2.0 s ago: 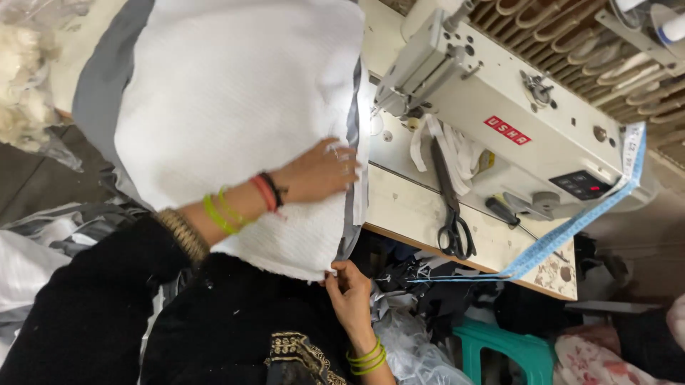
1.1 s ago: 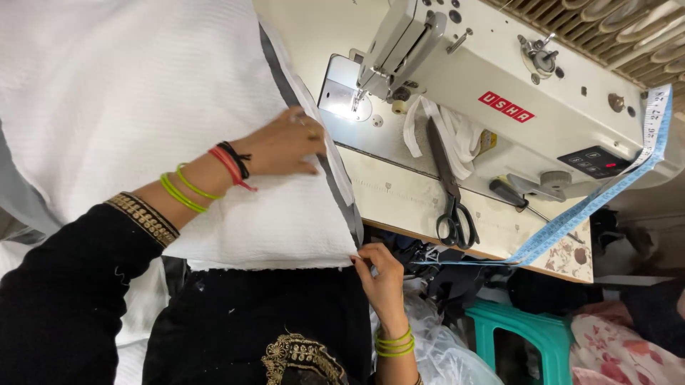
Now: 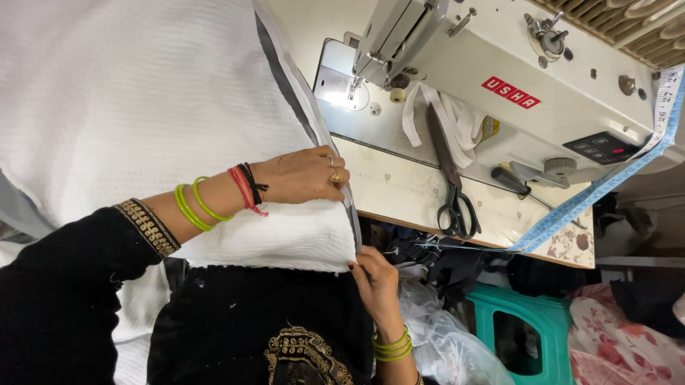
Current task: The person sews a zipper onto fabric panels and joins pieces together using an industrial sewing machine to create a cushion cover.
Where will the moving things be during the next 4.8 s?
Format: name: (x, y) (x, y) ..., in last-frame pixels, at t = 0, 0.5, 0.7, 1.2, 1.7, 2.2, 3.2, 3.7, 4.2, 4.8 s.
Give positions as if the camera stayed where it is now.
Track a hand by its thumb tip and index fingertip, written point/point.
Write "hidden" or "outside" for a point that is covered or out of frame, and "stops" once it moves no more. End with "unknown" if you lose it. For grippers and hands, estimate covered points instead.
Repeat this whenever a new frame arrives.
white and grey fabric cushion cover with zipper: (166, 118) (167, 118) (166, 119) (164, 120) (160, 121) (176, 116) (159, 121) (145, 128) (181, 150) (193, 146)
left hand: (327, 197)/(334, 200) (323, 195)/(333, 193) (320, 192)/(327, 190) (321, 189)/(322, 188) (330, 205)/(323, 195) (337, 204)/(333, 199) (329, 208)/(323, 196) (335, 220)/(329, 205) (288, 111)/(287, 98) (280, 78)/(281, 73)
right hand: (352, 262)/(351, 258) (350, 264)/(350, 261) (352, 263)/(351, 259) (349, 210)/(351, 202) (358, 211)/(358, 206) (361, 241)/(359, 226) (346, 267)/(358, 272) (339, 236)/(351, 219) (353, 228)/(354, 227) (355, 235)/(355, 233)

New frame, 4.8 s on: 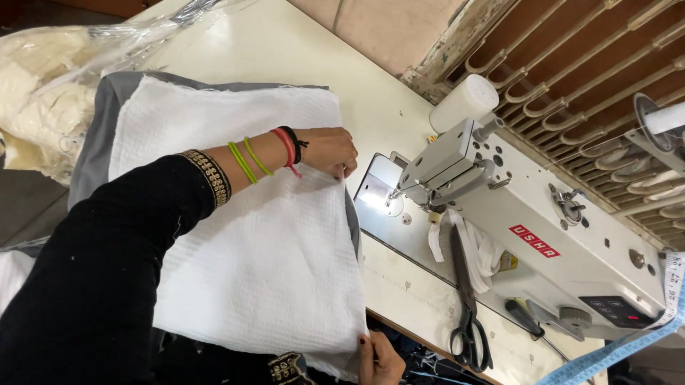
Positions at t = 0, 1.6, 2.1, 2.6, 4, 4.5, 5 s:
white and grey fabric cushion cover with zipper: (246, 214) (252, 220) (289, 172) (46, 45) (240, 188) stops
left hand: (338, 179)/(340, 175) (270, 102)/(284, 91) unknown
right hand: (365, 335)/(365, 333) (434, 304)/(437, 306) (566, 134)/(565, 136) outside (395, 216)/(391, 208) (383, 219)/(380, 209) (371, 225)/(377, 206)

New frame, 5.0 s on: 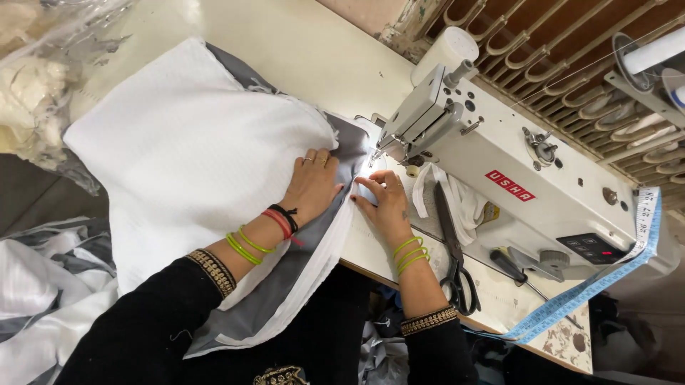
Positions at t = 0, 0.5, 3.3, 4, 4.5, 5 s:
white and grey fabric cushion cover with zipper: (217, 174) (219, 176) (212, 182) (213, 176) (247, 194) (231, 205)
left hand: (341, 186)/(337, 177) (335, 178)/(332, 171) (345, 200)/(361, 179) (345, 198)/(363, 177) (283, 169)/(269, 133) (265, 152)/(255, 116)
right hand: (353, 200)/(357, 180) (355, 199)/(356, 181) (676, 265)/(657, 251) unknown

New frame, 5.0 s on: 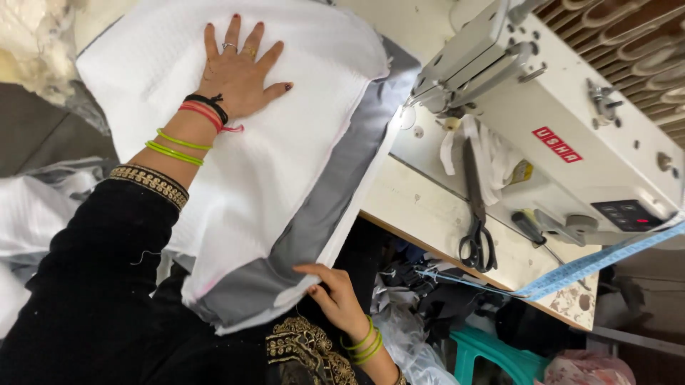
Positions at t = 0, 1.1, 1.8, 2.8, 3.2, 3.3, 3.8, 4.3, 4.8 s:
white and grey fabric cushion cover with zipper: (252, 139) (244, 114) (246, 114) (243, 113) (242, 112) (242, 112) (246, 109) (246, 104) (245, 88)
left hand: (288, 84)/(279, 40) (343, 134)/(330, 135) (334, 130)/(325, 131) (384, 150)/(374, 151) (384, 155)/(382, 140) (383, 157)/(387, 140) (381, 174)/(390, 142) (383, 167)/(394, 132) (389, 145)/(386, 108)
right hand: (305, 283)/(300, 261) (297, 280)/(295, 265) (299, 279)/(295, 266) (295, 281)/(297, 268) (293, 280)/(293, 267) (292, 279)/(293, 265) (301, 277)/(299, 266) (303, 266)/(302, 254) (316, 254)/(315, 244)

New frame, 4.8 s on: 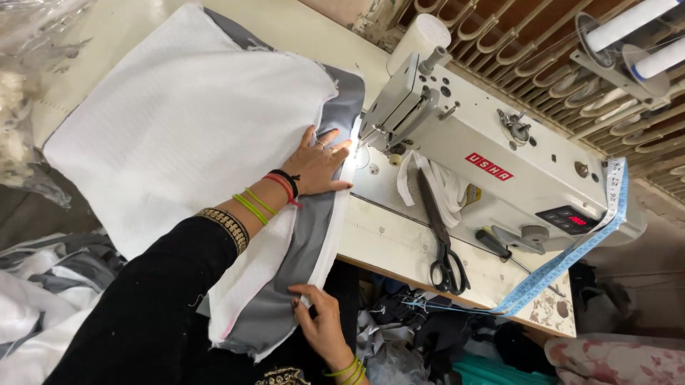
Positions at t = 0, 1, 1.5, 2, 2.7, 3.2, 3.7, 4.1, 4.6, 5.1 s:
white and grey fabric cushion cover with zipper: (209, 155) (216, 158) (218, 154) (218, 126) (226, 138) (237, 163) (223, 165) (226, 161) stops
left hand: (350, 186)/(342, 153) (338, 224)/(340, 199) (334, 237)/(346, 208) (343, 201)/(354, 177) (247, 149)/(218, 110) (251, 128)/(236, 95) (328, 251)/(341, 244) (327, 254)/(340, 248) stops
right hand: (295, 301)/(292, 291) (299, 319)/(298, 305) (297, 313)/(298, 299) (319, 282)/(320, 266) (335, 291)/(356, 264) (318, 302)/(320, 297) (318, 302)/(320, 293) (316, 302)/(320, 294) (315, 303)/(320, 298) (315, 306)/(318, 301)

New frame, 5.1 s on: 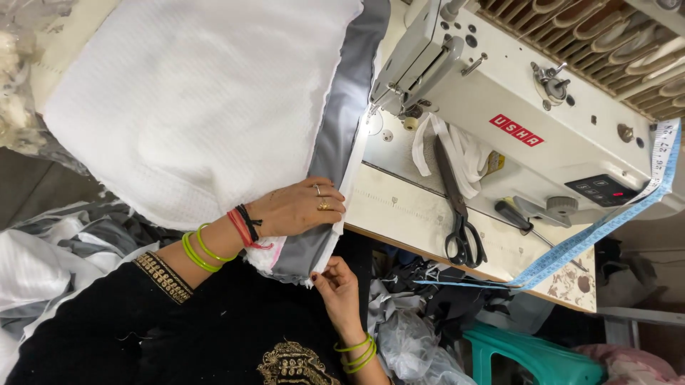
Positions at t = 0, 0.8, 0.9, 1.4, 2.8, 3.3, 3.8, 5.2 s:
white and grey fabric cushion cover with zipper: (217, 118) (213, 82) (213, 72) (213, 59) (208, 52) (204, 43) (191, 25) (160, 48)
black tailor's scissors: (458, 205) (458, 205) (458, 205) (458, 205) (458, 205) (458, 205) (449, 210) (366, 227)
left hand: (326, 220)/(336, 219) (331, 198)/(342, 192) (333, 191)/(344, 184) (344, 160)/(356, 154) (343, 173)/(356, 140) (337, 136)/(355, 123) (324, 107)/(344, 102) (317, 165)/(321, 144)
right hand: (313, 275)/(317, 270) (329, 261)/(328, 252) (331, 261)/(331, 250) (340, 260)/(342, 247) (359, 261)/(362, 250) (404, 261)/(409, 250) (446, 255)/(460, 240) (388, 247)/(368, 256)

